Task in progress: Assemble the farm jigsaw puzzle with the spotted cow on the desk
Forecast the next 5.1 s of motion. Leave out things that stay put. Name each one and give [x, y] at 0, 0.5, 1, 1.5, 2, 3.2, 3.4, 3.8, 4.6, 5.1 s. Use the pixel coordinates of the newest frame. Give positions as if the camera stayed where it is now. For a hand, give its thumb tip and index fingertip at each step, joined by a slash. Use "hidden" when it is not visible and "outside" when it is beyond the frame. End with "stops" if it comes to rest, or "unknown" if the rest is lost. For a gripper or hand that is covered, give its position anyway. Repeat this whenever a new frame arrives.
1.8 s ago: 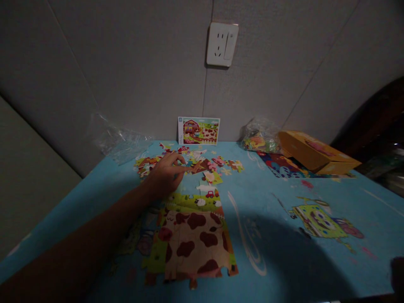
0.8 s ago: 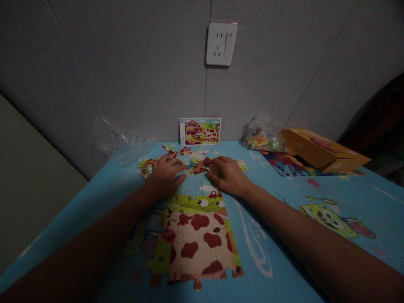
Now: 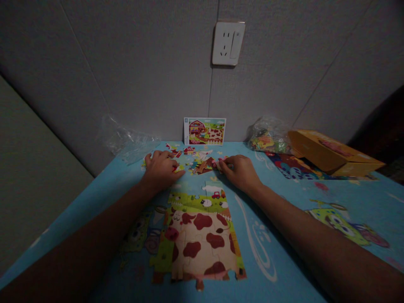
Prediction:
red barn door puzzle piece: [175, 167] [178, 169] [206, 175] [203, 169] [205, 171] [204, 179] [206, 177] [206, 181] [202, 174] [202, 174]
left hand: [183, 171]/[178, 168] [181, 170]/[181, 168] [201, 188]/[207, 184] [198, 179]/[198, 159] [197, 179]/[200, 163] [199, 184]/[208, 167] [201, 188]/[208, 165] [202, 194]/[212, 169] [199, 181]/[201, 167] [200, 181]/[201, 168]
right hand: [220, 162]/[221, 169] [216, 163]/[217, 169] [208, 165]/[205, 161] [208, 170]/[213, 167] [205, 176]/[209, 179] [204, 173]/[210, 181] [205, 172]/[209, 180] [202, 181]/[205, 185] [207, 175]/[208, 175] [207, 175]/[206, 175]

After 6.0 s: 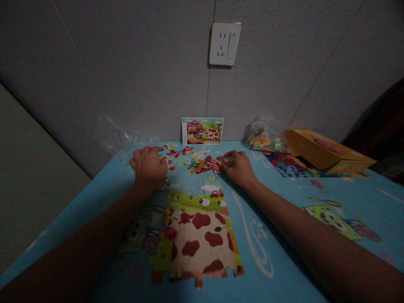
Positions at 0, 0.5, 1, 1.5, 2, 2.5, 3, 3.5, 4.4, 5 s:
farmer puzzle piece: hidden [170, 162] [199, 173] [200, 171] [217, 164] [215, 165] [214, 166] [214, 166] hidden hidden
red and white barn roof puzzle piece: hidden hidden hidden hidden hidden [169, 162] [173, 163] [177, 165] [191, 162] [215, 160]
left hand: [162, 157]/[163, 149] [173, 165]/[166, 157] [198, 182]/[205, 159] [197, 179]/[199, 163] [174, 159]/[174, 149] [171, 165]/[164, 165] [174, 166]/[171, 166] [175, 166]/[173, 158] [190, 165]/[192, 159] [179, 167]/[178, 163]
right hand: [221, 164]/[224, 157] [220, 163]/[220, 158] [202, 172]/[205, 179] [203, 172]/[208, 179] [221, 162]/[225, 163] [222, 162]/[222, 162] [220, 162]/[220, 164] [217, 163]/[219, 165] [200, 175]/[196, 162] [212, 168]/[213, 166]

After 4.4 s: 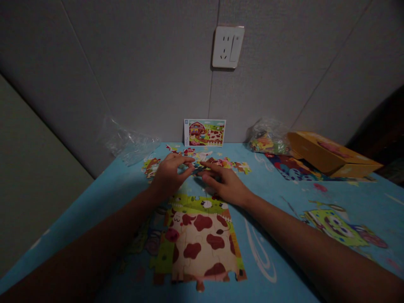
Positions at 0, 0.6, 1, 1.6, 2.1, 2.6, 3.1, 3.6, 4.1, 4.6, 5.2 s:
red and white barn roof puzzle piece: [193, 164] [217, 162] [214, 162] hidden hidden hidden hidden hidden hidden hidden hidden
pale sky puzzle piece with trees: hidden hidden hidden hidden [205, 171] [200, 180] [196, 189] [195, 187] [194, 194] stops
left hand: [192, 167]/[194, 161] [181, 169]/[179, 165] [183, 169]/[179, 166] [181, 167]/[179, 155] [197, 175]/[202, 162] [195, 176]/[193, 181] [193, 175]/[195, 174] [191, 180]/[198, 173] [189, 187]/[194, 187] [189, 190]/[193, 184] [190, 194]/[193, 185]
right hand: [202, 177]/[197, 164] [214, 170]/[214, 168] [218, 170]/[214, 166] [213, 173]/[206, 171] [206, 173]/[209, 172] [203, 181]/[205, 172] [199, 189]/[199, 182] [200, 189]/[201, 181] [200, 190]/[198, 184] [201, 190]/[195, 185] [200, 193]/[195, 188]

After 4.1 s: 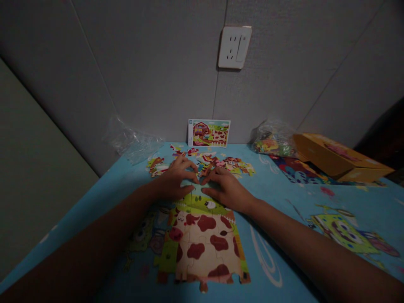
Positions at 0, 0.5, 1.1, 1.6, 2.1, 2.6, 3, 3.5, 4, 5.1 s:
left hand: [193, 187]/[198, 187] [192, 190]/[197, 184] [194, 194]/[197, 185] [192, 182]/[190, 183] [192, 183]/[188, 183] [192, 183]/[188, 183] [193, 184]/[188, 183] [186, 166]/[186, 166] [127, 153]/[130, 151] [152, 150]/[151, 146]
right hand: [204, 191]/[202, 184] [205, 190]/[199, 185] [204, 193]/[198, 188] [203, 195]/[195, 188] [203, 194]/[195, 189] [203, 195]/[197, 191] [201, 193]/[200, 195] [203, 195]/[199, 199] [211, 176]/[204, 176] [213, 182]/[207, 181]

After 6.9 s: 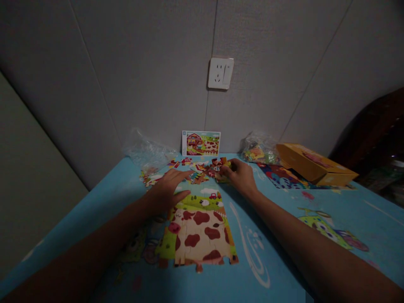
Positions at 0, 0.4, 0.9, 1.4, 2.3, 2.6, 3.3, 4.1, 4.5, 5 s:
red barn door puzzle piece: [219, 174] [196, 191] [190, 180] [194, 181] [218, 174] hidden hidden hidden hidden hidden
farmer puzzle piece: [217, 167] [194, 177] [222, 172] hidden hidden hidden hidden hidden hidden hidden
pale blue sky puzzle piece: hidden hidden hidden hidden hidden hidden hidden [169, 177] [196, 180] [214, 169]
left hand: [188, 191]/[193, 173] [193, 186]/[193, 181] [186, 180]/[185, 177] [188, 180]/[186, 178] [164, 171]/[159, 171] [168, 179]/[161, 173] [165, 165]/[165, 170] [172, 174]/[170, 178] [188, 180]/[186, 180] [157, 162]/[158, 160]
right hand: [222, 166]/[223, 167] [200, 177]/[208, 188] [230, 169]/[233, 173] unknown

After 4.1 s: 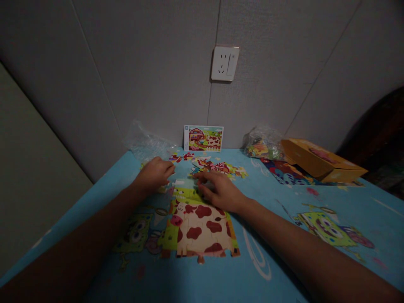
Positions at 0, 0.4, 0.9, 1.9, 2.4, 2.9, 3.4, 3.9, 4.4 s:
pale blue sky puzzle piece: [172, 172] [198, 174] [217, 165] [217, 163] [217, 163] hidden hidden hidden hidden
white fence puzzle piece: hidden hidden hidden [193, 178] [196, 182] [211, 226] [228, 265] [230, 273] [229, 273]
left hand: [174, 169]/[173, 173] [190, 174]/[189, 174] [160, 156]/[160, 155] [190, 184]/[198, 168] [191, 190]/[195, 174] [193, 240]/[207, 211] [191, 247]/[213, 213] [201, 270]/[221, 258] [199, 278]/[221, 264]
right hand: [201, 186]/[192, 177] [204, 177]/[201, 163] [222, 166]/[219, 162] [199, 177]/[198, 182] [200, 184]/[201, 178] [208, 219]/[218, 218] [224, 263]/[237, 251] [226, 269]/[229, 258] [227, 274]/[235, 255]

